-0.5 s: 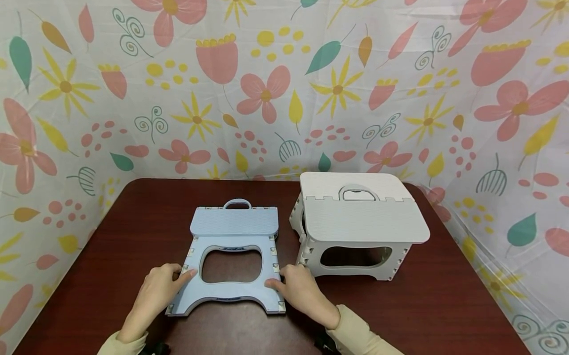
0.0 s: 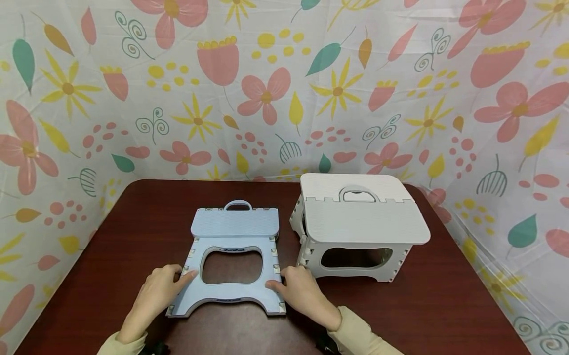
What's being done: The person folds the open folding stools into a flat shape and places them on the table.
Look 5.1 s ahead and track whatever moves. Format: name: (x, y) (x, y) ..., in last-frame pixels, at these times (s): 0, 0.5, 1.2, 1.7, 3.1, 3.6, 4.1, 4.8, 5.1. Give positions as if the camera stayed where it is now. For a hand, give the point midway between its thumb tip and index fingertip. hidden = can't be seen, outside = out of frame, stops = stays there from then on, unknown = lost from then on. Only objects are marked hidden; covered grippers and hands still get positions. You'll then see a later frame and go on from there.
left hand: (200, 274) (200, 274) (198, 270) (210, 273) (269, 275) (282, 280) (282, 285) (289, 284) (291, 279)
right hand: (285, 285) (286, 287) (288, 277) (297, 282) (319, 288) (326, 291) (333, 292) (344, 288) (348, 288)

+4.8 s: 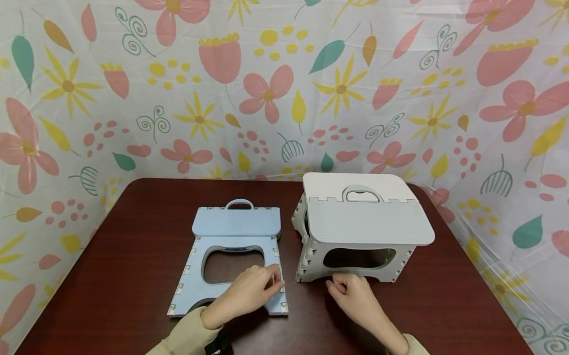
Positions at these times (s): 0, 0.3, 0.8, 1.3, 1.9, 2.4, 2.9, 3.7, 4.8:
left hand: (291, 284) (293, 280) (298, 272) (300, 270) (304, 267) (308, 264) (313, 265) (316, 262) (319, 258)
right hand: (346, 288) (351, 288) (366, 285) (371, 285) (378, 289) (391, 294) (400, 288) (403, 262) (393, 269)

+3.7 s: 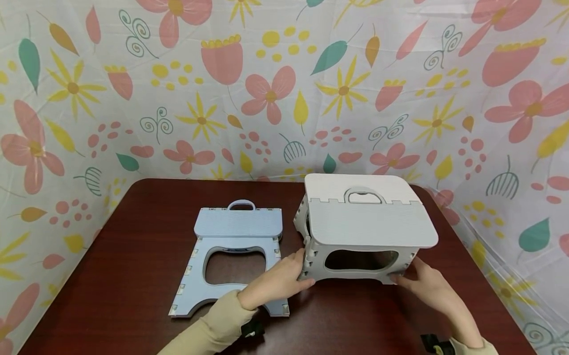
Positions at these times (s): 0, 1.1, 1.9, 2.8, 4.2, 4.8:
right hand: (406, 265) (396, 272) (394, 268) stops

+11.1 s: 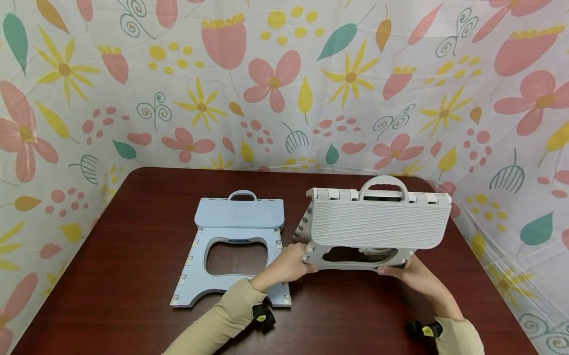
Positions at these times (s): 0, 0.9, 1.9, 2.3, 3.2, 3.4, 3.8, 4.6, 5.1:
right hand: (389, 253) (386, 258) (385, 258) (384, 259) (391, 262) (394, 266) stops

